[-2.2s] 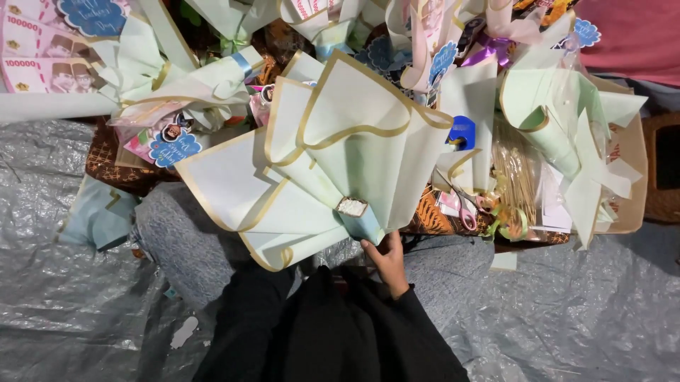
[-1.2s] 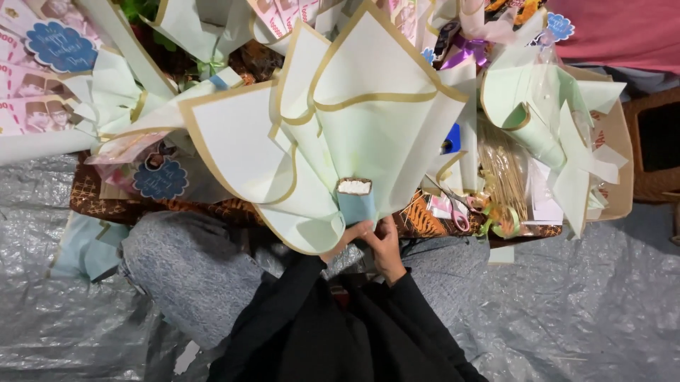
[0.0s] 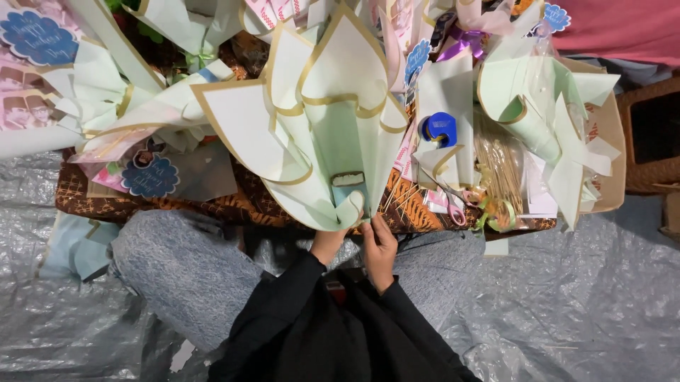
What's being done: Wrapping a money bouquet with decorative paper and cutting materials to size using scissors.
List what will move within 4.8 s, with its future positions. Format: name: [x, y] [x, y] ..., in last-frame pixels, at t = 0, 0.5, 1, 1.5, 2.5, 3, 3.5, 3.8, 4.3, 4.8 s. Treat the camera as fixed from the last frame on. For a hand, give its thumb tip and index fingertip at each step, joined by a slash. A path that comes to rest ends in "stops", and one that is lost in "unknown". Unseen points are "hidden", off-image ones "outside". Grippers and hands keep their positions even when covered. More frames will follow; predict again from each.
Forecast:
pale green gold-edged paper wrap with blue foam base: [319, 133] [325, 135] [321, 135] [330, 131] [335, 133] [336, 136] [336, 133] [342, 136] [348, 144] [349, 140]
left hand: [361, 216]/[349, 196] [344, 199]/[333, 189] [343, 191]/[330, 190] [332, 188]/[314, 178] [299, 217]/[259, 202] [334, 196]/[322, 181] [238, 161]/[242, 151] [207, 128]/[172, 100] [318, 115]/[302, 85] [297, 121]/[306, 87]
right hand: [366, 225]/[373, 208] [365, 224]/[373, 209] [364, 222]/[371, 205] [367, 219]/[375, 204] [373, 223]/[379, 212] [373, 225]/[377, 213] [372, 226]/[378, 212] [371, 227]/[381, 211] [376, 229]/[383, 213] [380, 225]/[383, 211]

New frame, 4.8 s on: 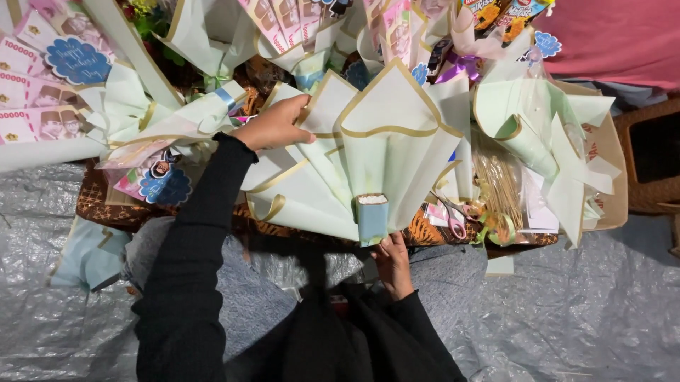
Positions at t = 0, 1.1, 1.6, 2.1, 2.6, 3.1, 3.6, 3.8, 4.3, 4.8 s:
pale green gold-edged paper wrap with blue foam base: [356, 159] [325, 158] [329, 154] [330, 167] [333, 166] [332, 164] [333, 163] [329, 162] [325, 162] [323, 163]
left hand: [309, 141]/[317, 110] [377, 242]/[366, 222] [368, 238]/[358, 220] [366, 247]/[354, 227] [362, 245]/[361, 229] [363, 243]/[353, 225] [365, 240]/[349, 226] stops
right hand: [385, 241]/[388, 227] [386, 230]/[382, 228] [387, 229]/[383, 226] [391, 219]/[384, 220] [396, 216]/[388, 216] [388, 227]/[386, 220] [378, 240]/[380, 236] [378, 240]/[381, 234] [375, 245]/[381, 233] [374, 245]/[380, 234]

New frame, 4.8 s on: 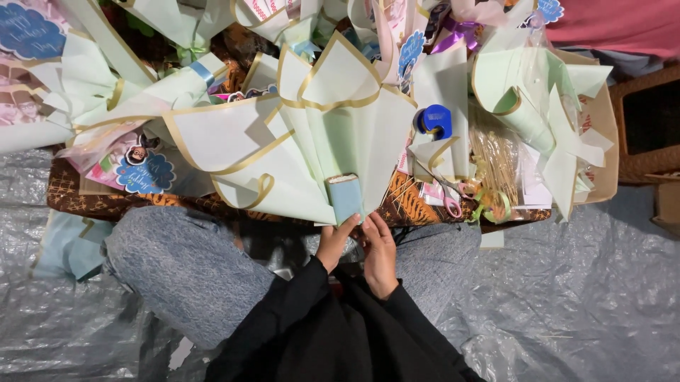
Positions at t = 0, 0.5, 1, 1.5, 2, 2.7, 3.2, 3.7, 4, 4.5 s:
pale green gold-edged paper wrap with blue foam base: [311, 138] [320, 133] [323, 133] [339, 142] [341, 153] [348, 116] [348, 121] [358, 141] [351, 125] [305, 126]
left hand: [358, 218]/[345, 202] [356, 222]/[348, 201] [359, 226]/[350, 205] [362, 241]/[364, 226] [333, 237]/[335, 226] [354, 202]/[340, 176] [337, 188]/[325, 170] [223, 179]/[243, 148] [352, 243]/[347, 196] [356, 215]/[347, 198]
right hand: [366, 224]/[372, 213] [359, 227]/[361, 216] [376, 228]/[369, 219] [375, 235]/[369, 222] [389, 235]/[369, 219] [384, 206]/[363, 198] [383, 208]/[362, 204] [391, 218]/[367, 210] [390, 209]/[365, 201] [366, 211]/[371, 197]

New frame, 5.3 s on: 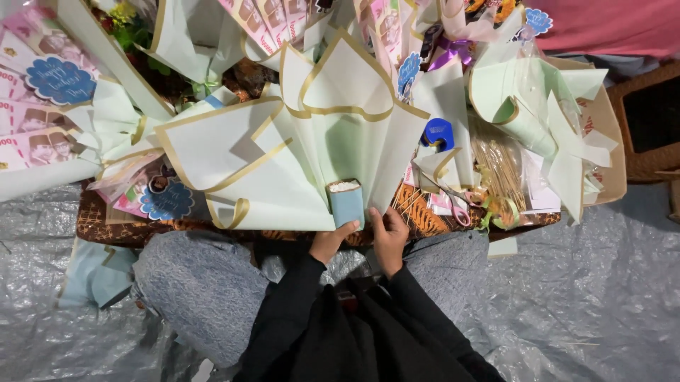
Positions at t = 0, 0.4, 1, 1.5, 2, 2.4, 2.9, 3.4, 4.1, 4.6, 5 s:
pale green gold-edged paper wrap with blue foam base: [310, 145] [318, 106] [337, 77] [304, 68] [283, 72] [296, 71] [309, 87] [298, 88] [323, 122] [327, 177] [326, 179]
left hand: [359, 227]/[348, 210] [353, 204]/[344, 180] [343, 189]/[331, 167] [349, 173]/[346, 168] [350, 163]/[345, 170] [344, 174]/[339, 173] [344, 194]/[341, 171] [346, 191]/[344, 175] [276, 181]/[271, 146] [359, 262]/[370, 242] [364, 254]/[370, 243]
right hand: [374, 211]/[373, 208] [436, 176]/[433, 147] [442, 17]/[449, 13] [435, 128]/[443, 92] [360, 169]/[359, 169] [359, 178]/[354, 184] [357, 195]/[360, 172] [357, 192]/[339, 181] [370, 214]/[357, 206] [370, 249]/[359, 249] [374, 207]/[371, 199]

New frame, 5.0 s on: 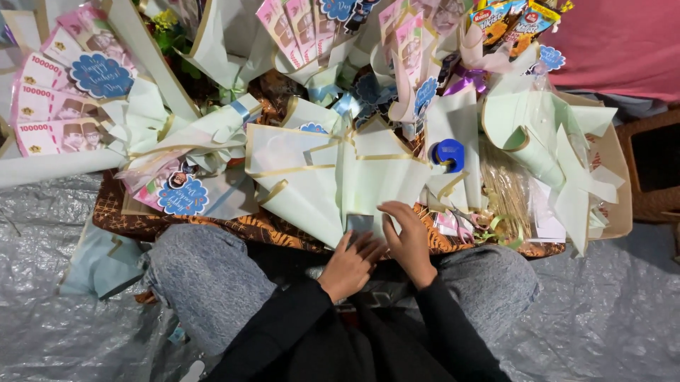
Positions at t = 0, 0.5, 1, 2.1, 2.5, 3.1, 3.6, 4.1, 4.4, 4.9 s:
pale green gold-edged paper wrap with blue foam base: [340, 186] [335, 182] [330, 182] [331, 195] [330, 197] [327, 197] [334, 189] [333, 191] stops
small pink money bouquet with blue tag and teacher figure: [310, 124] [310, 124] [310, 124] [290, 101] [258, 57] [232, 65] [234, 80] stops
left hand: [373, 261]/[380, 250] [373, 255]/[367, 259] [375, 259]/[365, 269] [375, 272]/[387, 249] [377, 272]/[384, 255] [375, 271]/[372, 267] [377, 271]/[388, 249] [378, 263]/[389, 243] [378, 261]/[385, 240] [380, 259]/[385, 236]
right hand: [385, 215]/[383, 207] [333, 205]/[334, 187] [329, 204]/[330, 184] [330, 104]/[323, 85] [286, 78]/[296, 70] [265, 85]/[277, 78] [349, 112]/[345, 101] [393, 242]/[395, 243] [384, 258]/[385, 252] [379, 260]/[381, 250]

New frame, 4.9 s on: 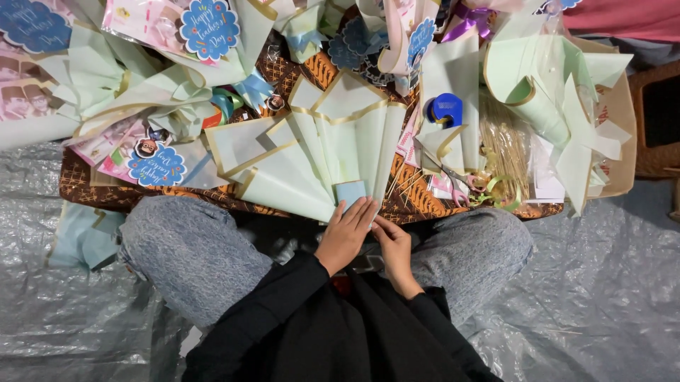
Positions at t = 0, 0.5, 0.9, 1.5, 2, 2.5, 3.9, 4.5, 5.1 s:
pale green gold-edged paper wrap with blue foam base: [317, 154] [321, 149] [321, 150] [329, 152] [325, 153] [324, 148] [340, 143] [314, 130] [314, 93]
left hand: [371, 226]/[378, 203] [378, 232]/[383, 203] [374, 227]/[381, 200] [347, 148]/[347, 132] [337, 174]/[340, 164] [343, 220]/[329, 227] [301, 212]/[298, 180] [346, 217]/[342, 211] [340, 205]/[342, 179]
right hand: [371, 226]/[374, 216] [374, 222]/[366, 221] [373, 216]/[356, 219] [376, 216]/[344, 222] [374, 218]/[343, 224] [376, 224]/[348, 231] [388, 226]/[362, 230] [380, 218]/[369, 205] [360, 207]/[365, 188]

